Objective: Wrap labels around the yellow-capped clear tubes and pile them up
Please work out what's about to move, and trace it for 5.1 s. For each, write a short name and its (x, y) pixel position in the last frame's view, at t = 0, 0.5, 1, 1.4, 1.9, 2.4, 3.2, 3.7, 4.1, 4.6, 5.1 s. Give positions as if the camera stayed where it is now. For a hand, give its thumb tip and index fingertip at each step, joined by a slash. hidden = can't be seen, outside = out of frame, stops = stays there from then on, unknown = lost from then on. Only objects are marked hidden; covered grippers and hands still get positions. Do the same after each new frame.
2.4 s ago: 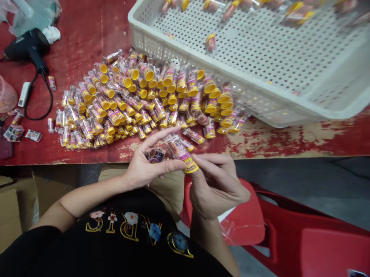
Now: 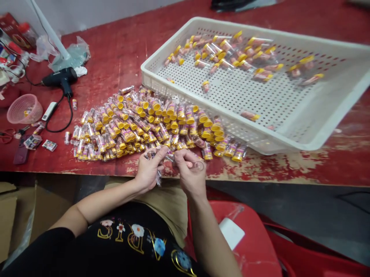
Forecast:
bunch of printed label sleeves: (155, 165) (156, 165) (156, 164) (158, 165) (159, 162) (161, 165) (171, 171) (183, 173) (162, 172) (164, 166) (167, 166)
yellow-capped clear tube: (191, 164) (183, 166) (190, 172) (193, 174) (192, 168) (187, 162) (193, 163) (222, 159) (251, 153) stops
yellow-capped clear tube: (250, 116) (250, 116) (250, 116) (250, 116) (250, 116) (250, 116) (250, 116) (250, 116) (250, 116) (279, 105) (218, 157)
left hand: (171, 146)/(163, 153) (171, 143)/(164, 150) (175, 145)/(166, 153) (178, 150)/(172, 152) (186, 155)/(177, 146) (185, 155)/(180, 158) (199, 166)/(191, 144) (208, 159)/(198, 145) (175, 156)/(177, 153) (182, 145)/(173, 143) (188, 146)/(174, 145)
right hand: (179, 152)/(178, 159) (175, 171)/(176, 158) (179, 175)/(182, 155) (181, 174)/(191, 152) (195, 177)/(188, 160) (187, 174)/(194, 158) (197, 172)/(209, 165) (235, 170)/(237, 164) (282, 139)/(281, 133) (214, 116)/(217, 116) (178, 148)/(177, 149)

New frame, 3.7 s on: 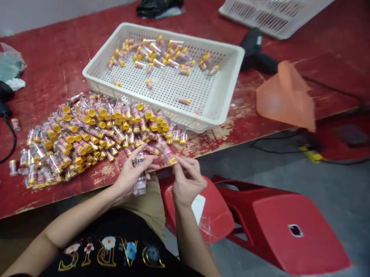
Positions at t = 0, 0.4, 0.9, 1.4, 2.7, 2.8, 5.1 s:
bunch of printed label sleeves: (139, 175) (124, 178) (121, 174) (122, 174) (119, 172) (121, 174) (115, 174)
yellow-capped clear tube: (166, 152) (185, 139) stops
yellow-capped clear tube: (184, 101) (184, 101) (162, 115) (141, 159) (138, 169) (136, 165) (183, 145)
left hand: (153, 157)/(147, 144) (132, 160)/(133, 156) (129, 151)/(125, 149) (131, 152)/(126, 151) (131, 156)/(130, 150) (136, 162)/(132, 149) (114, 149)/(117, 150)
right hand: (177, 159)/(178, 153) (201, 125)/(201, 120) (150, 118)/(154, 116) (128, 154)/(129, 154) (145, 179)/(142, 160) (145, 176)/(143, 161) unknown

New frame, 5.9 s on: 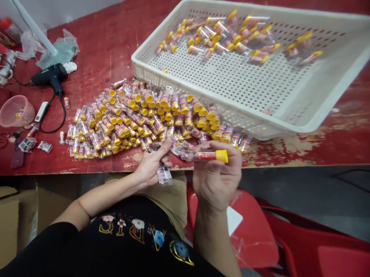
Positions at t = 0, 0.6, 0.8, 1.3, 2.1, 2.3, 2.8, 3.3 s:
bunch of printed label sleeves: (163, 168) (165, 168) (161, 166) (162, 168) (160, 164) (162, 162) (167, 162) (171, 161)
yellow-capped clear tube: (209, 155) (197, 157) (204, 162) (218, 163) (184, 161) (188, 159) (191, 156) (195, 152)
left hand: (177, 141)/(165, 148) (182, 145)/(173, 148) (171, 137)/(163, 145) (180, 142)/(169, 149) (181, 144)/(173, 151) (187, 150)/(176, 156) (194, 155)/(182, 157) (197, 148)/(186, 151)
right hand: (218, 164)/(215, 148) (182, 152)/(183, 155) (215, 156)/(205, 148) (223, 169)/(232, 157) (188, 176)/(196, 159) (188, 170)/(194, 161) (190, 167)/(196, 166) (197, 162)/(201, 161)

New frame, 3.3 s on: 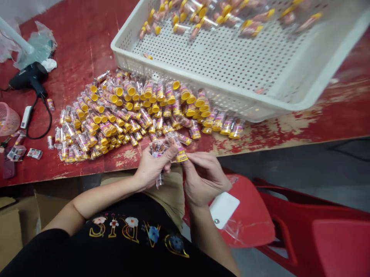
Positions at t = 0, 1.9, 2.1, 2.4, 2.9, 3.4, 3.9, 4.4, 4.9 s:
bunch of printed label sleeves: (157, 158) (140, 155) (142, 157) (139, 155) (136, 151) (138, 152) (138, 155) (139, 158) (137, 155)
yellow-capped clear tube: (177, 148) (223, 124) stops
yellow-capped clear tube: (251, 31) (187, 140) (186, 141) (175, 155) (166, 151) (172, 151) (178, 159) (175, 162) (179, 164)
left hand: (180, 143)/(173, 145) (152, 126)/(151, 136) (156, 130)/(147, 139) (148, 128)/(145, 134) (153, 133)/(147, 137) (153, 133)/(152, 140) (157, 134)/(149, 143) (154, 134)/(150, 143) (156, 135)/(151, 146)
right hand: (184, 156)/(188, 155) (167, 131)/(166, 134) (170, 135)/(167, 135) (168, 160)/(176, 147) (165, 160)/(166, 142) (171, 163)/(180, 152) (176, 169)/(188, 159) (173, 173)/(183, 162) (178, 175)/(187, 162)

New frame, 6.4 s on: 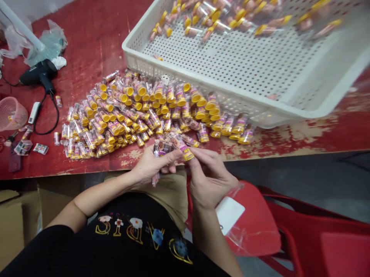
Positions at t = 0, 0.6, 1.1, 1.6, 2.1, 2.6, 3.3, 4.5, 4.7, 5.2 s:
bunch of printed label sleeves: (158, 158) (147, 157) (146, 145) (150, 136) (142, 153) (139, 149) (144, 149) (148, 153) stops
yellow-capped clear tube: hidden hidden hidden (259, 49) (177, 141) (173, 153) (171, 154) (170, 147) (170, 146) (166, 141)
left hand: (186, 149)/(179, 155) (157, 139)/(159, 133) (160, 124)/(155, 127) (169, 118)/(157, 126) (153, 129)/(144, 138) (151, 126)/(145, 128) (164, 140)/(156, 137) (173, 150)/(165, 152) (173, 149)/(164, 152) (168, 141)/(162, 142)
right hand: (187, 156)/(190, 149) (244, 94)/(246, 80) (240, 29)/(253, 18) (231, 47)/(230, 47) (162, 135)/(164, 143) (173, 148)/(168, 133) (168, 158)/(183, 130) (173, 157)/(178, 155) (173, 156)/(178, 155) (173, 152)/(177, 146)

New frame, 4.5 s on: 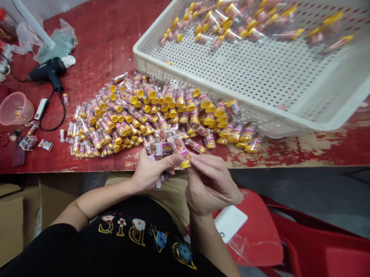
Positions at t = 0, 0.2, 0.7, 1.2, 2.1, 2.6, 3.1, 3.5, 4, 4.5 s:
bunch of printed label sleeves: (157, 155) (158, 155) (158, 157) (157, 155) (151, 155) (148, 152) (141, 136) (143, 158) (150, 169) (147, 161)
yellow-capped clear tube: (180, 151) (181, 150) (176, 144) (176, 145) (209, 108) hidden hidden hidden hidden hidden
yellow-capped clear tube: (217, 44) (217, 44) (217, 44) (217, 44) (217, 44) (202, 30) (188, 17) (169, 140) (180, 151) (167, 157)
left hand: (185, 154)/(174, 156) (185, 153)/(174, 156) (180, 145)/(171, 145) (179, 146)/(168, 142) (158, 130)/(156, 133) (151, 123)/(154, 130) (150, 108)/(141, 118) (150, 125)/(147, 135) (155, 131)/(152, 144) (164, 144)/(164, 134)
right hand: (183, 161)/(189, 159) (183, 160)/(190, 159) (182, 155)/(188, 150) (182, 156)/(184, 152) (215, 117)/(218, 113) (215, 46)/(210, 45) (171, 53)/(180, 57) (152, 134)/(157, 139) (185, 157)/(189, 139) (173, 169)/(177, 153)

